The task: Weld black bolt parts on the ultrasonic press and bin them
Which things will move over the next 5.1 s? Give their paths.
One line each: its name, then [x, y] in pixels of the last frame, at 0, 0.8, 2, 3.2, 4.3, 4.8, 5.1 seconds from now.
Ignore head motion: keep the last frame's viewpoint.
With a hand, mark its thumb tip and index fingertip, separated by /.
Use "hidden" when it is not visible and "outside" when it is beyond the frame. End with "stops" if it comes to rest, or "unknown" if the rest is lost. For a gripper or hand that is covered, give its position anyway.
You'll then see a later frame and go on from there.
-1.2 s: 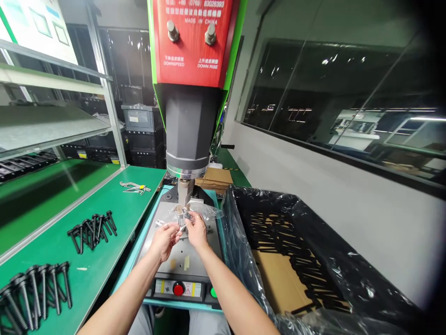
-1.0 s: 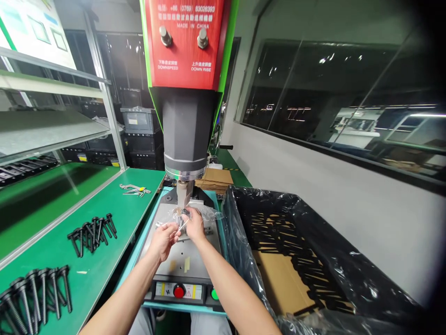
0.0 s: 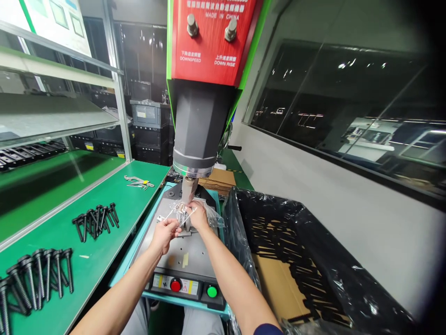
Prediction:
left hand: [181, 222]/[177, 222] [180, 222]/[174, 222] [165, 198]/[170, 204] [178, 209]/[174, 210] [131, 277]/[123, 268] [138, 277]/[131, 268] [138, 277]/[131, 267]
right hand: [186, 207]/[185, 208] [187, 208]/[183, 206] [215, 199]/[207, 205] [205, 202]/[209, 202] [216, 289]/[227, 275] [216, 290]/[227, 276] [216, 292]/[227, 276]

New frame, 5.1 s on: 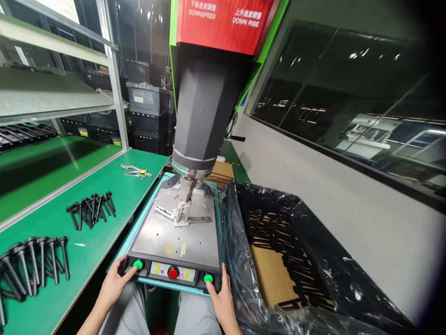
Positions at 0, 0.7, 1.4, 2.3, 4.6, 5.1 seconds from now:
black plastic bolt: [185, 211] [185, 211] [185, 211] [170, 241] hidden hidden
left hand: [136, 265]/[129, 255] [135, 267]/[129, 256] [134, 267]/[128, 255] [157, 260]/[159, 244] outside unknown
right hand: [212, 279]/[222, 264] [198, 245]/[198, 239] [189, 207]/[190, 202] [175, 235]/[175, 228] unknown

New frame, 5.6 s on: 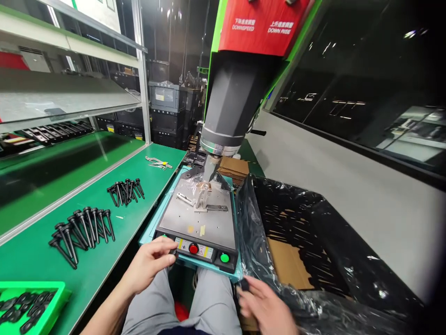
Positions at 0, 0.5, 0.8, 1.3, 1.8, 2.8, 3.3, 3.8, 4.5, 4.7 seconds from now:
black plastic bolt: [243, 286] [195, 256] [202, 252] [208, 246] [214, 246] [213, 205] [210, 190] stops
small black plastic cap: hidden [192, 251] [197, 247] [202, 242] [208, 243] [212, 204] [209, 188] [209, 183] hidden hidden
left hand: [175, 257]/[178, 247] [191, 255]/[190, 248] [194, 249]/[194, 244] [201, 244]/[202, 239] [207, 247]/[209, 236] [199, 187]/[198, 192] [207, 183]/[204, 182] [206, 182]/[203, 182] [210, 193]/[206, 194] [209, 193]/[204, 195]
right hand: [229, 280]/[228, 272] [193, 257]/[194, 256] [197, 250]/[197, 251] [201, 249]/[201, 247] [212, 246]/[209, 243] [211, 207]/[212, 203] [207, 190]/[207, 185] [208, 184]/[207, 184] [218, 197]/[215, 196] [216, 202]/[215, 201]

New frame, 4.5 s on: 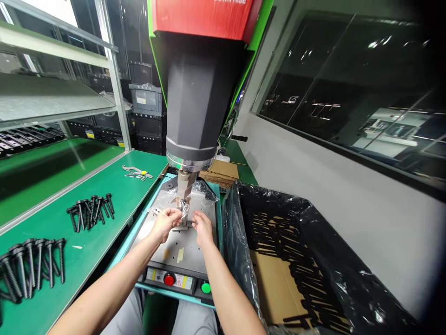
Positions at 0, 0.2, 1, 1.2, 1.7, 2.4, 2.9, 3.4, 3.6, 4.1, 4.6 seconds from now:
black plastic bolt: [183, 209] [183, 209] [183, 209] [183, 209] [183, 209] [183, 209] [183, 209] [183, 209] [183, 209] [185, 212] [183, 245]
small black plastic cap: hidden hidden hidden hidden hidden hidden hidden hidden hidden [185, 200] [191, 226]
left hand: [184, 213]/[180, 214] [183, 213]/[178, 216] [179, 220]/[175, 223] [168, 228]/[166, 232] [133, 265]/[127, 254] [133, 268]/[129, 254] [133, 250]/[129, 246] [171, 211]/[170, 215] [175, 211]/[170, 215] [176, 207]/[171, 209] [174, 217]/[170, 222]
right hand: [195, 215]/[194, 213] [194, 221]/[193, 219] [196, 231]/[197, 227] [205, 240]/[205, 236] [210, 288]/[222, 274] [212, 291]/[221, 274] [215, 279]/[219, 270] [187, 230]/[186, 223] [186, 219]/[186, 213] [182, 202]/[181, 197] [192, 221]/[192, 222]

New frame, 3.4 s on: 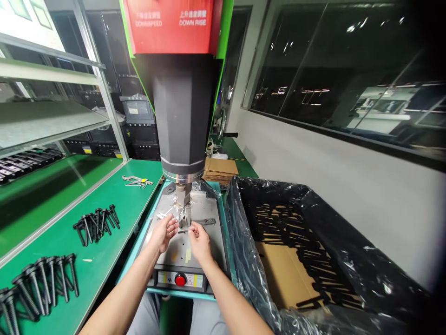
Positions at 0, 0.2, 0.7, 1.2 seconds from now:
black plastic bolt: [183, 215] [183, 215] [186, 212] [186, 243]
small black plastic cap: hidden hidden [185, 202] [194, 225]
right hand: [190, 230]/[190, 224] [189, 220]/[188, 214] [183, 204]/[182, 199] [193, 220]/[194, 221]

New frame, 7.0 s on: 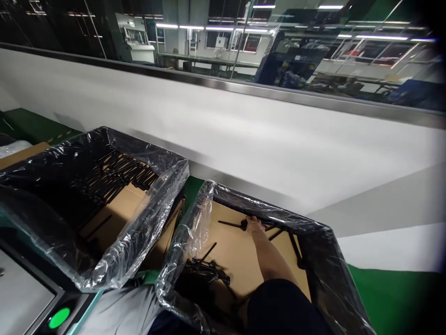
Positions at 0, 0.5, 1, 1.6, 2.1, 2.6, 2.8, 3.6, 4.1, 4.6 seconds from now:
black plastic bolt: hidden [224, 278] [89, 325] outside hidden hidden outside outside outside outside
right hand: [249, 224]/[244, 217] [225, 280]/[221, 281] outside outside unknown

